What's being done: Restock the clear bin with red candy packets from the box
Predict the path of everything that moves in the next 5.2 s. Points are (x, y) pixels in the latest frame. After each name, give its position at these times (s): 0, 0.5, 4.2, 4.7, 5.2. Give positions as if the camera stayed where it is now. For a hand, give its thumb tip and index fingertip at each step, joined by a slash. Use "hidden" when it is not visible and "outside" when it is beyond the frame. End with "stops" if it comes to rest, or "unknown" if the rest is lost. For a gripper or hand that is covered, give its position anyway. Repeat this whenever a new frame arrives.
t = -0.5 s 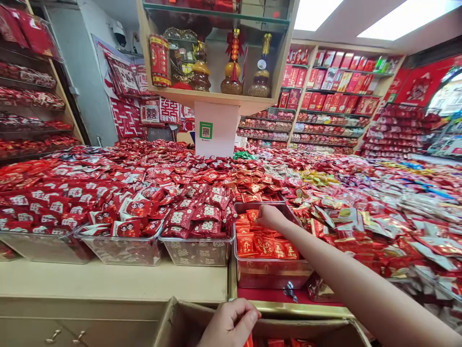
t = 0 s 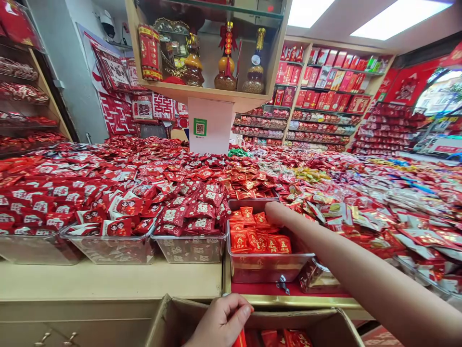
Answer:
red candy packet: (255, 217) (261, 221) (278, 219) hidden hidden
red candy packet: (240, 339) (240, 343) (246, 331) (245, 343) (247, 342)
left hand: (250, 306)/(253, 317) (251, 308)/(253, 319) (261, 335)/(258, 299) outside/(264, 324) (259, 342)/(261, 324)

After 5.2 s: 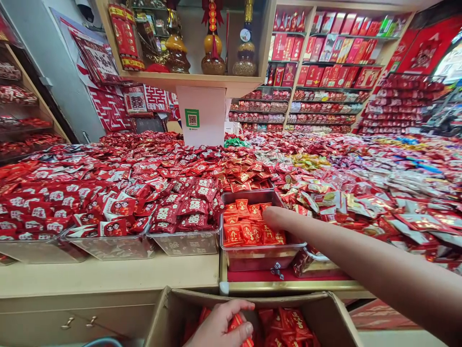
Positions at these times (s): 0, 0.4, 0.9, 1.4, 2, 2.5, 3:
red candy packet: (239, 327) (237, 327) (245, 337) (283, 315) (299, 309) (272, 209) hidden
left hand: (250, 327)/(253, 310) (251, 334)/(252, 313) (249, 314)/(252, 306) (284, 299)/(273, 275) (302, 297)/(296, 283) (279, 210)/(275, 208) (284, 226)/(282, 224)
right hand: (270, 222)/(267, 223) (264, 215)/(263, 217) (268, 212)/(264, 215) (296, 305)/(298, 316) (301, 322)/(292, 313) (293, 311)/(294, 326) unknown

